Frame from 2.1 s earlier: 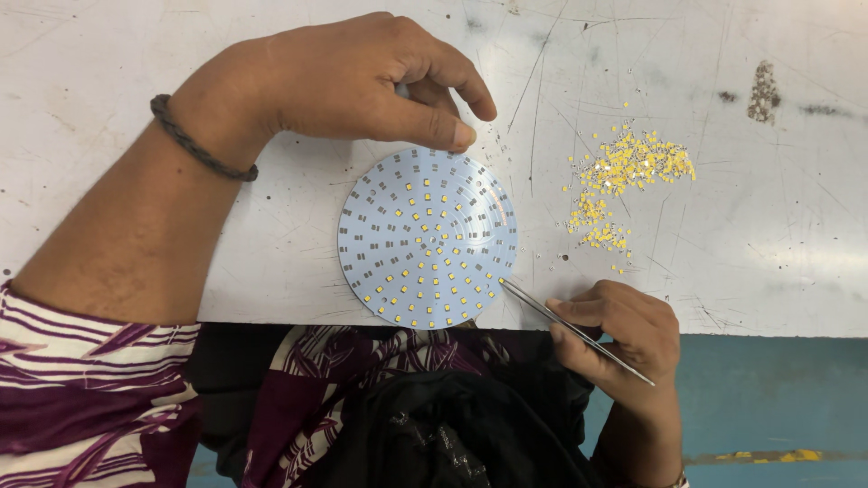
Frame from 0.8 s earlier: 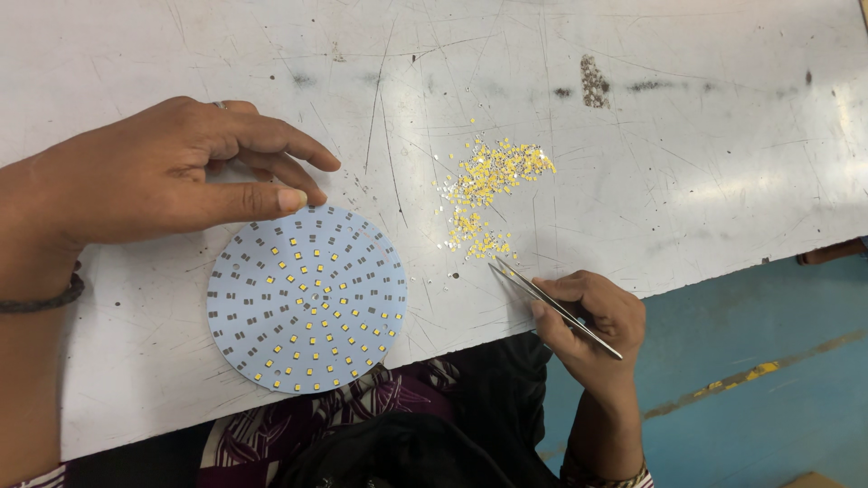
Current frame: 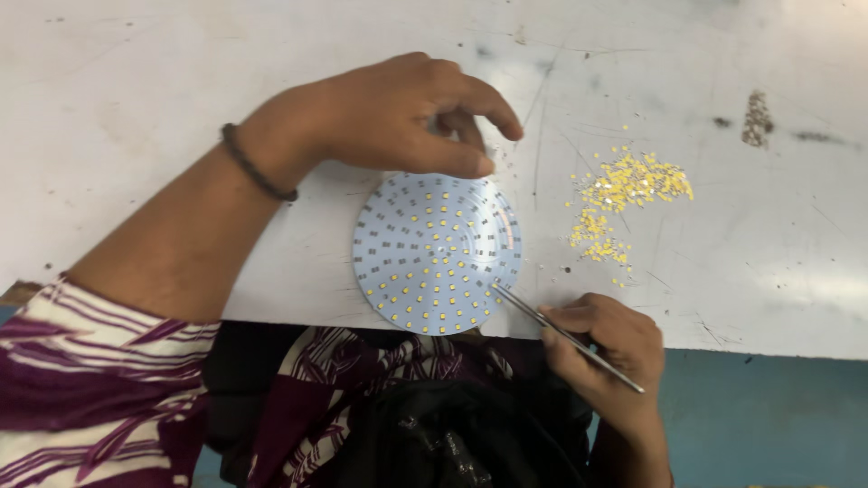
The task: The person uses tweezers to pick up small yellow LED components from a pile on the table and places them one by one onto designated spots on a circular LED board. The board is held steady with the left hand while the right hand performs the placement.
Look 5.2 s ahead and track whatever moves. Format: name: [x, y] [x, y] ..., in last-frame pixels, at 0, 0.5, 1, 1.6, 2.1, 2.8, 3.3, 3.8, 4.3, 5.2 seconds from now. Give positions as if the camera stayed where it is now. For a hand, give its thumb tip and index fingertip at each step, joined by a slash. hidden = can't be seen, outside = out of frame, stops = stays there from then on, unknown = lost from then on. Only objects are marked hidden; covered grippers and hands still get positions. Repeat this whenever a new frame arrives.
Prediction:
metal tweezers: [568, 338] [547, 340] [677, 353] [679, 350] [684, 349] [560, 327] [557, 326] [683, 336] [703, 342] [692, 352]
left hand: [476, 172]/[503, 133] [475, 175]/[502, 140] [478, 169]/[504, 136] [475, 166]/[499, 138] [474, 165]/[495, 136] [498, 188]/[522, 152] [499, 183]/[521, 152] [498, 182]/[523, 153] [493, 189]/[517, 154] [486, 190]/[517, 149]
right hand: [546, 329]/[554, 317] [519, 330]/[532, 319] [659, 336]/[669, 335] [657, 328]/[672, 328] [661, 328]/[676, 327] [539, 318]/[546, 306] [539, 321]/[549, 307] [666, 316]/[671, 314] [679, 322]/[686, 316] [668, 334]/[680, 334]

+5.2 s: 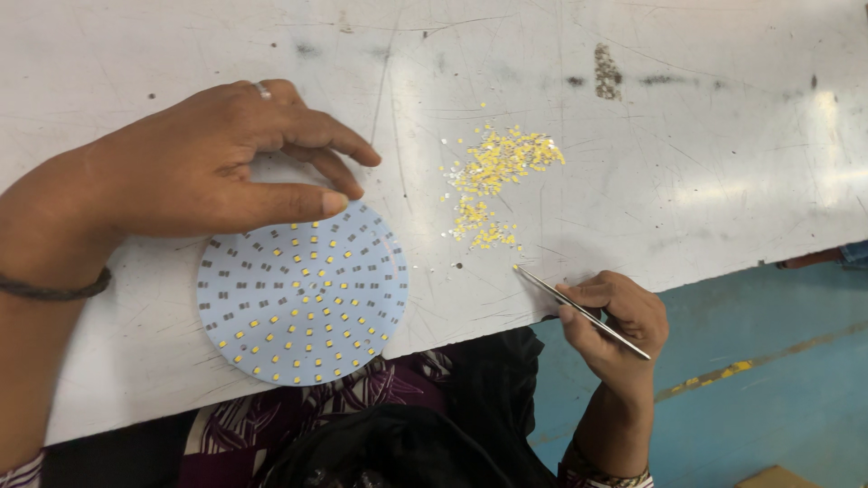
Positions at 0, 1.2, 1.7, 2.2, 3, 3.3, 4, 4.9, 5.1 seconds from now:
metal tweezers: [583, 313] [487, 350] [492, 345] [499, 341] [518, 320] [519, 316] [514, 321] [566, 302] [558, 323]
left hand: [336, 212]/[365, 155] [346, 202]/[370, 156] [337, 207]/[366, 162] [334, 212]/[366, 168] [323, 169]/[374, 165] [325, 170]/[376, 162] [322, 180]/[373, 166] [333, 193]/[371, 172] [333, 196]/[371, 174]
right hand: [560, 302]/[571, 299] [462, 345]/[474, 328] [464, 335]/[474, 320] [471, 330]/[483, 311] [492, 309]/[499, 291] [496, 305]/[501, 290] [491, 309]/[498, 296] [542, 278]/[552, 281] [535, 304]/[548, 300]

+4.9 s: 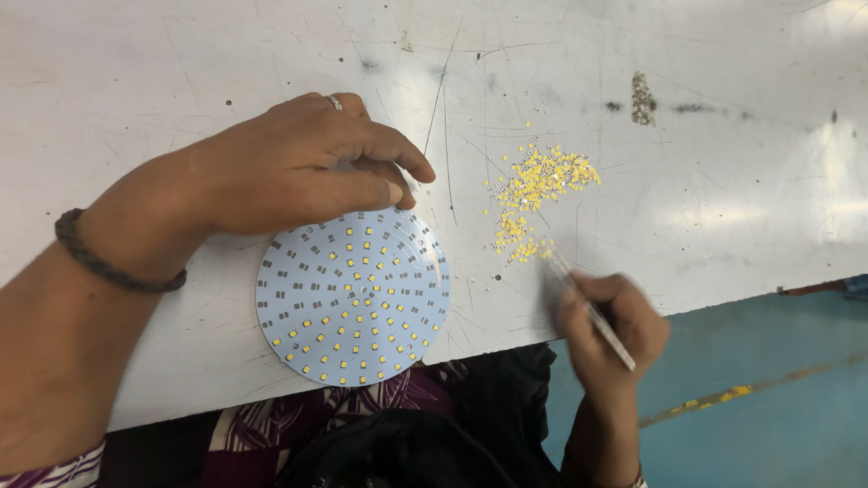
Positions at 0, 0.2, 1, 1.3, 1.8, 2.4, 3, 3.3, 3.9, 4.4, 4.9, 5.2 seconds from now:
metal tweezers: [591, 310] [584, 330] [562, 328] [563, 327] [450, 338] [416, 315] [520, 312] [569, 323] [564, 325] [567, 325] [519, 341] [499, 346]
left hand: [393, 196]/[423, 178] [391, 199]/[421, 180] [391, 201]/[419, 178] [392, 199]/[418, 176] [383, 204]/[413, 177] [387, 202]/[416, 179] [383, 207]/[413, 175] [390, 201]/[416, 172] [371, 198]/[407, 173] [371, 198]/[407, 173] [380, 198]/[408, 170] [384, 202]/[412, 170]
right hand: [569, 287]/[578, 290] [563, 311]/[574, 308] [537, 318]/[549, 310] [542, 317]/[553, 310] [427, 322]/[437, 310] [387, 307]/[397, 291] [494, 293]/[501, 285] [555, 309]/[559, 304] [542, 314]/[554, 310] [546, 314]/[557, 309] [494, 333]/[501, 320] [473, 336]/[484, 326]

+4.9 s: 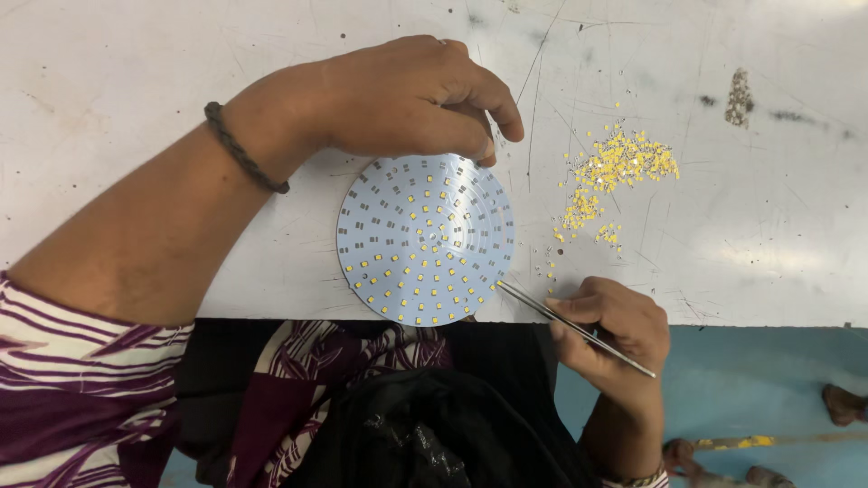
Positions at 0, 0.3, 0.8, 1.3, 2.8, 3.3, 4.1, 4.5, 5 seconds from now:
metal tweezers: [576, 329] [556, 330] [558, 332] [636, 300] [530, 318] [618, 298] [599, 291] [599, 291] [554, 306]
left hand: [476, 158]/[502, 137] [480, 162]/[507, 137] [480, 159]/[506, 138] [482, 165]/[515, 141] [468, 159]/[502, 129] [470, 152]/[494, 128] [472, 156]/[498, 130] [471, 153]/[499, 131] [462, 146]/[496, 125]
right hand: [551, 318]/[562, 306] [531, 315]/[544, 308] [539, 322]/[550, 312] [615, 285]/[624, 279] [500, 306]/[514, 293] [598, 279]/[606, 273] [576, 278]/[588, 268] [577, 277]/[589, 270] [525, 297]/[533, 284]

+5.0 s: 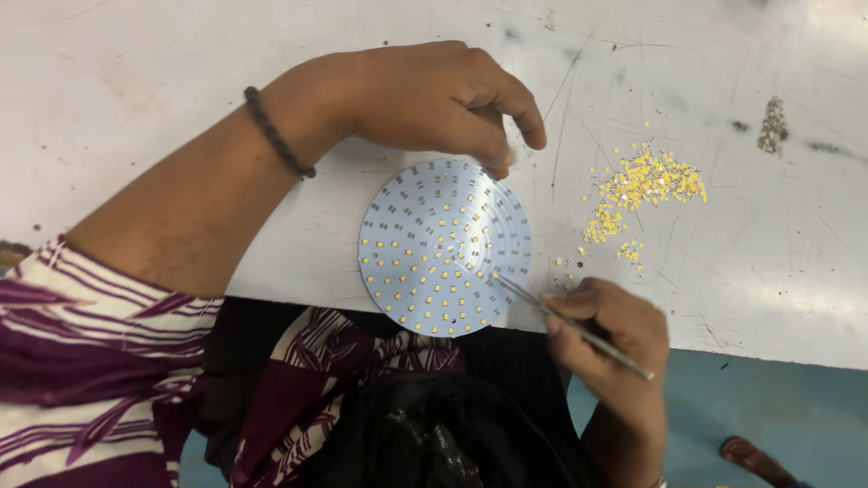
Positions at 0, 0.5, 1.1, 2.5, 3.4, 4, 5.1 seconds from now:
metal tweezers: [574, 327] [565, 276] [571, 268] [832, 244] [729, 294] [633, 341] [621, 335]
left hand: [497, 166]/[528, 147] [491, 158]/[525, 141] [497, 160]/[528, 146] [477, 166]/[512, 146] [484, 172]/[517, 146] stops
right hand: [545, 315]/[554, 303] [543, 285]/[537, 265] [550, 278]/[540, 255] [832, 259]/[810, 250] [763, 310]/[736, 307] [610, 320]/[623, 322] [599, 319]/[613, 318]

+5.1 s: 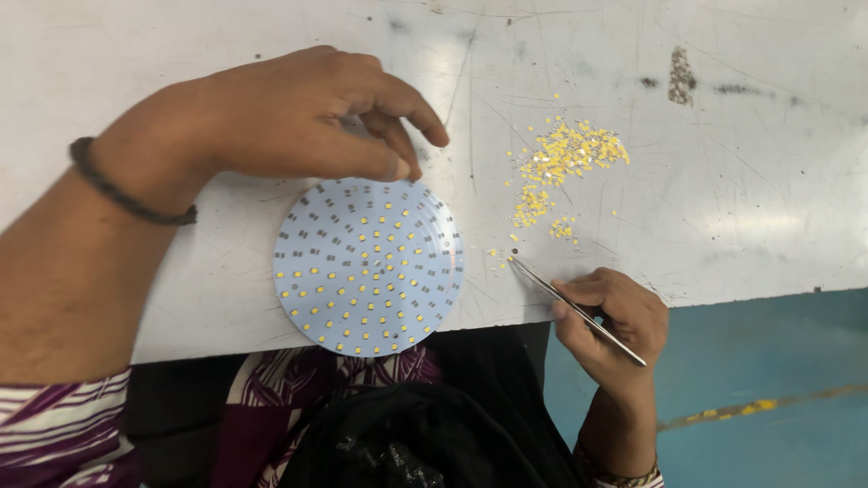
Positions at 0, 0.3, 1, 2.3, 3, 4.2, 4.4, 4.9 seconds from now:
metal tweezers: [578, 310] [531, 327] [514, 327] [543, 346] [493, 350] [554, 312] stops
right hand: [555, 298]/[568, 294] [507, 316]/[519, 307] [486, 321]/[494, 302] [521, 327]/[532, 321] [474, 336]/[489, 326] [533, 297]/[547, 295] [530, 302]/[547, 297] [530, 305]/[544, 296]

